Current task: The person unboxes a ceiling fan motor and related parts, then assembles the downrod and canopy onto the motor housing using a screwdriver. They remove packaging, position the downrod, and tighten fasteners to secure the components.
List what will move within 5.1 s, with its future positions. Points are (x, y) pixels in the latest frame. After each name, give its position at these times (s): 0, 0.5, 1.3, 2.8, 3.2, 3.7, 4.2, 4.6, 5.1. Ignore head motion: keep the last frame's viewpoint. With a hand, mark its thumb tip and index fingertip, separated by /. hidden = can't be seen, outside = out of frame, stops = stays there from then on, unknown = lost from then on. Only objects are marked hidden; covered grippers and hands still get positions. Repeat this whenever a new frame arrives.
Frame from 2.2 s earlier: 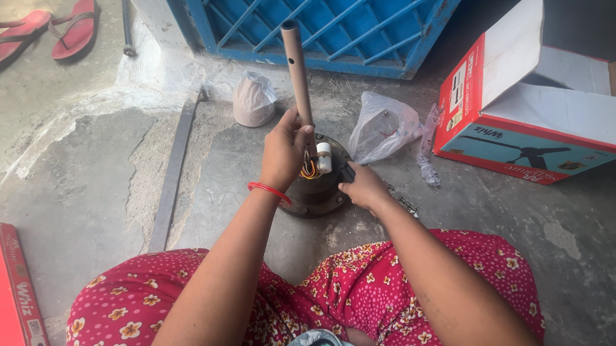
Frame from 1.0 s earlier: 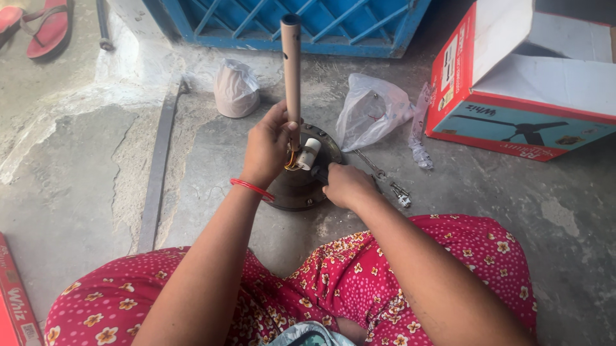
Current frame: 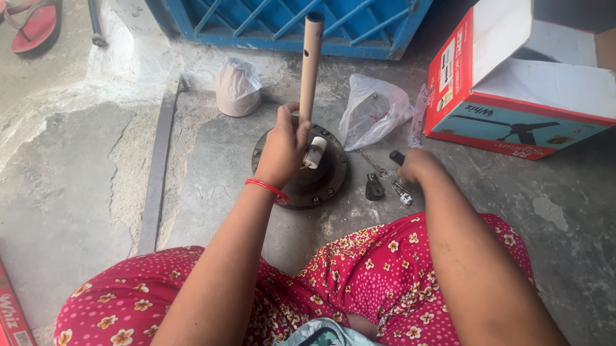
beige metal downrod: (309, 75) (308, 77) (312, 76) (324, 83) stops
black-handled screwdriver: (400, 161) (397, 165) (410, 149) (403, 149) (375, 166) (366, 155) (374, 161) (377, 158) (378, 163)
metal bolt with white plastic spacer: (403, 194) (403, 194) (394, 168) (384, 162) (350, 184) (344, 164) (348, 159) stops
small white plastic spacer: hidden hidden hidden hidden (331, 180) (328, 163) (332, 158) stops
left hand: (308, 124)/(297, 107) (312, 128)/(303, 121) (312, 129)/(304, 123) (312, 160)/(312, 144) (324, 183)/(328, 176) (318, 165)/(325, 161) (327, 166)/(329, 161) stops
right hand: (403, 179)/(407, 171) (402, 183)/(410, 170) (406, 163)/(416, 158) (381, 165)/(383, 154) (347, 178)/(345, 173) (342, 167)/(338, 157) (346, 163)/(344, 160) (351, 164)/(347, 153) (351, 157)/(349, 151)

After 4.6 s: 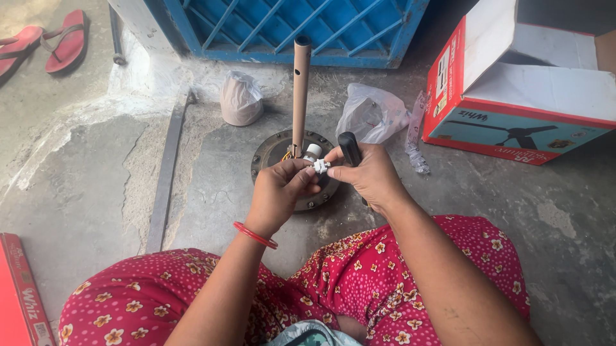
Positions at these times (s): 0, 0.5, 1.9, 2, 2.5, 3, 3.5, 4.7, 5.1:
right hand: (330, 172)/(327, 161) (330, 165)/(329, 159) (329, 162)/(331, 165) (328, 163)/(328, 165) (331, 158)/(331, 162) (326, 161)/(327, 162) (328, 161)/(330, 165) (328, 164)/(328, 162) (329, 159)/(329, 161)

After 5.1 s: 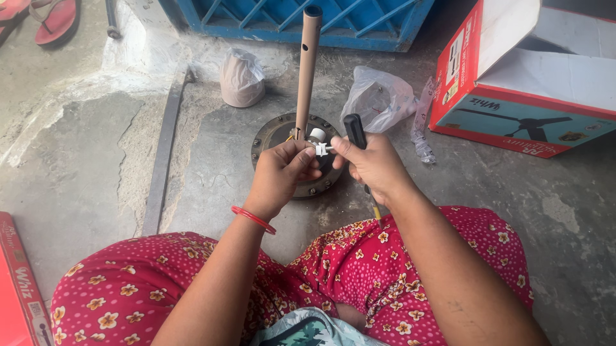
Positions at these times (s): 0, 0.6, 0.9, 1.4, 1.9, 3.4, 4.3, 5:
right hand: (335, 144)/(334, 146) (336, 146)/(336, 145) (335, 145)/(335, 146) (331, 153)/(330, 143) (334, 146)/(333, 145) (331, 149)/(331, 143) (333, 144)/(333, 148) (332, 156)/(334, 147)

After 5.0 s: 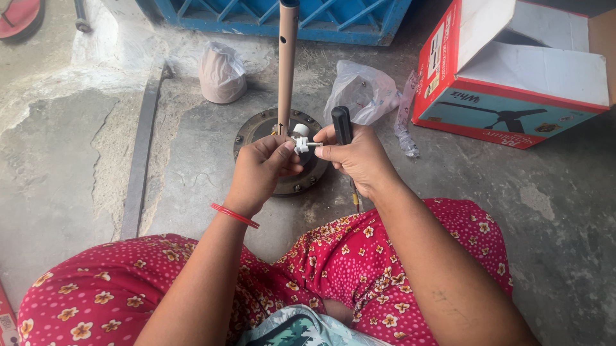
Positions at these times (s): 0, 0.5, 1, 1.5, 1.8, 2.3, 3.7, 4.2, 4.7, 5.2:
beige metal downrod: (286, 65) (286, 65) (286, 65) (286, 65) (286, 65) (286, 65) (286, 65) (286, 65) (286, 65) (290, 79)
black-handled screwdriver: (347, 149) (344, 151) (349, 150) (342, 153) (346, 153) (344, 153) (342, 153) (350, 149) (343, 149) (334, 136)
metal bolt with white plastic spacer: (306, 144) (303, 151) (307, 147) (301, 155) (304, 151) (304, 151) (303, 147) (308, 140) stops
small white plastic spacer: (298, 145) (296, 150) (300, 147) (294, 156) (299, 152) (297, 150) (295, 147) (257, 151) hidden hidden
left hand: (289, 143)/(296, 150) (286, 139)/(290, 163) (276, 134)/(288, 144) (287, 143)/(289, 164) (289, 144)/(295, 151) (285, 139)/(291, 156) (288, 144)/(293, 144) (248, 135)/(263, 134) (269, 143)/(267, 134) (291, 139)/(284, 122)

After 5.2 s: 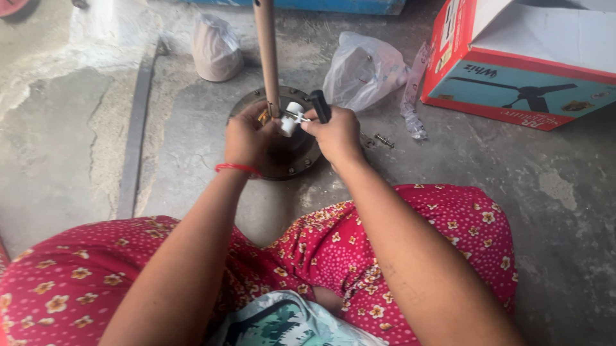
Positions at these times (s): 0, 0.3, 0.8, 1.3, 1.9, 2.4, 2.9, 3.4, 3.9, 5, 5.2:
beige metal downrod: (268, 52) (265, 53) (266, 51) (262, 51) (264, 50) (263, 50) (264, 51) (261, 50) (265, 43) stops
black-handled screwdriver: (324, 116) (318, 113) (315, 110) (315, 109) (313, 109) (309, 110) (311, 104) (301, 110) (302, 108) (314, 121) (315, 118)
metal bolt with white plastic spacer: (299, 118) (294, 117) (292, 115) (294, 115) (293, 114) (290, 115) (289, 108) (280, 114) (280, 115) (276, 113) (277, 110)
left hand: (279, 120)/(272, 101) (275, 119)/(271, 104) (274, 117)/(272, 104) (274, 116)/(271, 103) (272, 116)/(271, 103) (272, 115)/(270, 103) (272, 115)/(273, 104) (272, 117)/(270, 104) (271, 115)/(271, 110) (270, 113)/(268, 110) (269, 116)/(261, 109)
right hand: (304, 126)/(306, 117) (300, 124)/(303, 117) (299, 121)/(302, 115) (301, 120)/(304, 114) (299, 119)/(304, 112) (297, 120)/(300, 113) (296, 112)/(299, 103) (287, 119)/(298, 105) (286, 120)/(294, 113) (295, 120)/(294, 93) (298, 120)/(296, 89)

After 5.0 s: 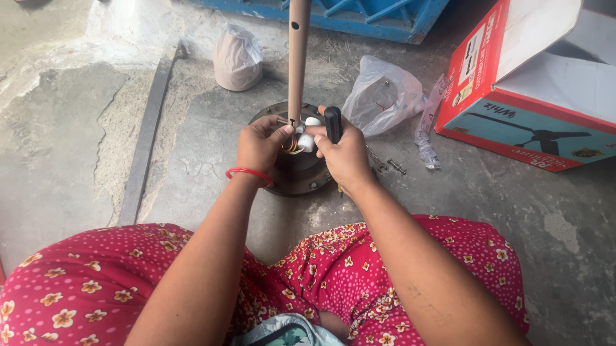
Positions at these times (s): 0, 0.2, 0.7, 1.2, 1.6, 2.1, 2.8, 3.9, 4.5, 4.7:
beige metal downrod: (296, 60) (296, 58) (306, 62) (310, 55) (319, 59) (320, 57) (324, 56) (324, 60) stops
black-handled screwdriver: (335, 140) (336, 138) (320, 137) (350, 127) (326, 145) (362, 132) (350, 138) (339, 143) (335, 137) (329, 133)
small white plastic spacer: hidden hidden hidden hidden (308, 154) (334, 125) (326, 127) (316, 127) (310, 129) (307, 130)
left hand: (291, 127)/(288, 123) (289, 129)/(281, 121) (307, 150)/(310, 140) (303, 135)/(311, 141) (298, 130)/(309, 134) (296, 129)/(297, 143) (289, 130)/(288, 111) (290, 135)/(290, 120) stops
right hand: (317, 137)/(318, 110) (320, 138)/(320, 106) (308, 143)/(301, 109) (329, 123)/(327, 115) (317, 159)/(316, 145) (335, 128)/(333, 126) (328, 128)/(325, 121) (317, 132)/(317, 125) (308, 135)/(309, 123) (305, 134)/(308, 122)

